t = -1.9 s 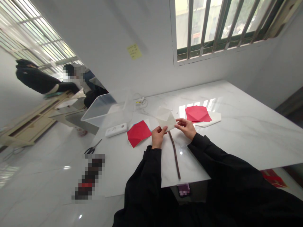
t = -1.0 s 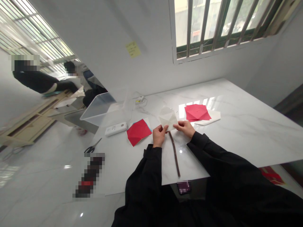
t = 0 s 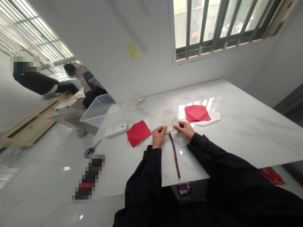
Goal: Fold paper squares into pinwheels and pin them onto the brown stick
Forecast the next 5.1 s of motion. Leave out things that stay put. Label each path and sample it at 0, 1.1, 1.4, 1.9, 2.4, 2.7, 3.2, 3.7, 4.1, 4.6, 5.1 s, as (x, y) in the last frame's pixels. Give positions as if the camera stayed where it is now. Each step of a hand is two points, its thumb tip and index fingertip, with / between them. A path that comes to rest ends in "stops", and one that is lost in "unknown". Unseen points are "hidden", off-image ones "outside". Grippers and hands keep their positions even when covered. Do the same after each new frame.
left hand: (167, 126)/(168, 130) (168, 127)/(162, 122) (168, 127)/(162, 121) (171, 128)/(170, 128) (171, 128)/(169, 130) (170, 127)/(169, 130) (171, 127)/(169, 129) (171, 127)/(163, 119) (171, 127)/(170, 126) stops

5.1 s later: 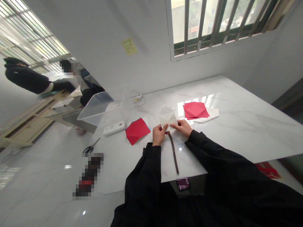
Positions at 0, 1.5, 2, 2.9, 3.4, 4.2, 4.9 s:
right hand: (170, 124)/(171, 127) (170, 126)/(173, 113) (170, 126)/(169, 125) (169, 127)/(169, 126) (170, 126)/(170, 125) (170, 126)/(170, 121) (172, 122)/(172, 123)

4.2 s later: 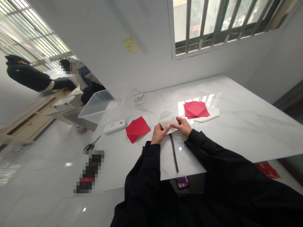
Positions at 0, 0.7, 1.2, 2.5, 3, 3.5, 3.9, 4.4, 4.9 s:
white paper square: (168, 121) (172, 116) (173, 115) (174, 115) (175, 114) (176, 115) (175, 116) (174, 116) (172, 118)
left hand: (171, 126)/(169, 122) (171, 127)/(169, 125) (169, 124)/(166, 125) (170, 124)/(170, 127) (175, 127)/(173, 129) (175, 126)/(173, 131) (175, 127)/(174, 130) (175, 126)/(172, 132) (168, 123)/(167, 133)
right hand: (170, 125)/(170, 120) (172, 120)/(172, 122) (174, 118)/(174, 119) (173, 119)/(172, 118) (174, 118)/(173, 117) (174, 118)/(174, 117) (174, 118)/(174, 117) (173, 119)/(172, 119) (172, 122)/(171, 122)

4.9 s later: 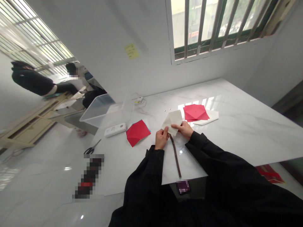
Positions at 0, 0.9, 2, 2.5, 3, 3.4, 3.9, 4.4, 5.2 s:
white paper square: (172, 122) (171, 126) (171, 126) (171, 129) (171, 131) (171, 135) (172, 137) (173, 139) (173, 140)
left hand: (169, 127)/(167, 136) (171, 129)/(171, 127) (170, 128)/(169, 126) (167, 127)/(167, 128) (165, 127)/(164, 125) (167, 129)/(166, 127) (169, 130)/(168, 128) (170, 129)/(168, 129) (174, 129)/(174, 127)
right hand: (172, 125)/(171, 125) (174, 124)/(174, 124) (171, 127)/(172, 120) (170, 133)/(171, 132) (171, 135)/(171, 134) (171, 136)/(172, 136) (172, 139)/(173, 138) (173, 140)/(175, 139) (172, 139)/(176, 139)

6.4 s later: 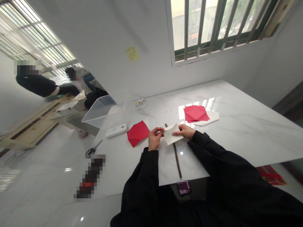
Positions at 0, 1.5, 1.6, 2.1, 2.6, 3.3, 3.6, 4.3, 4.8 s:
left hand: (165, 130)/(164, 131) (171, 133)/(167, 127) (171, 133)/(167, 127) (171, 133)/(167, 127) (164, 128)/(165, 131) (168, 130)/(168, 128) (171, 133)/(171, 132) (171, 134)/(171, 133) (168, 132)/(169, 132)
right hand: (172, 135)/(172, 135) (173, 136)/(170, 132) (172, 136)/(170, 132) (171, 135)/(169, 131) (172, 134)/(171, 130) (169, 133)/(171, 127) (171, 127)/(171, 128) (171, 128)/(174, 131) (172, 127)/(175, 131)

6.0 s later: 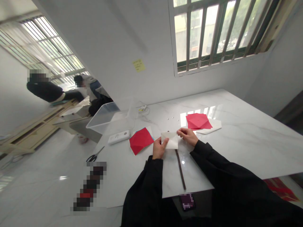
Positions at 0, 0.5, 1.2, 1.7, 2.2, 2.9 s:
white paper square: (170, 141) (170, 140) (170, 139) (172, 139) (163, 136) (165, 137)
left hand: (169, 138)/(169, 136) (169, 138)/(169, 136) (169, 137)/(169, 136) (172, 138)/(172, 136) (163, 135)/(163, 134) (164, 136)/(165, 135)
right hand: (177, 131)/(178, 135) (177, 132)/(178, 135) (172, 141)/(173, 142) (172, 140)/(170, 139) (177, 131)/(177, 129) (174, 118)/(175, 117)

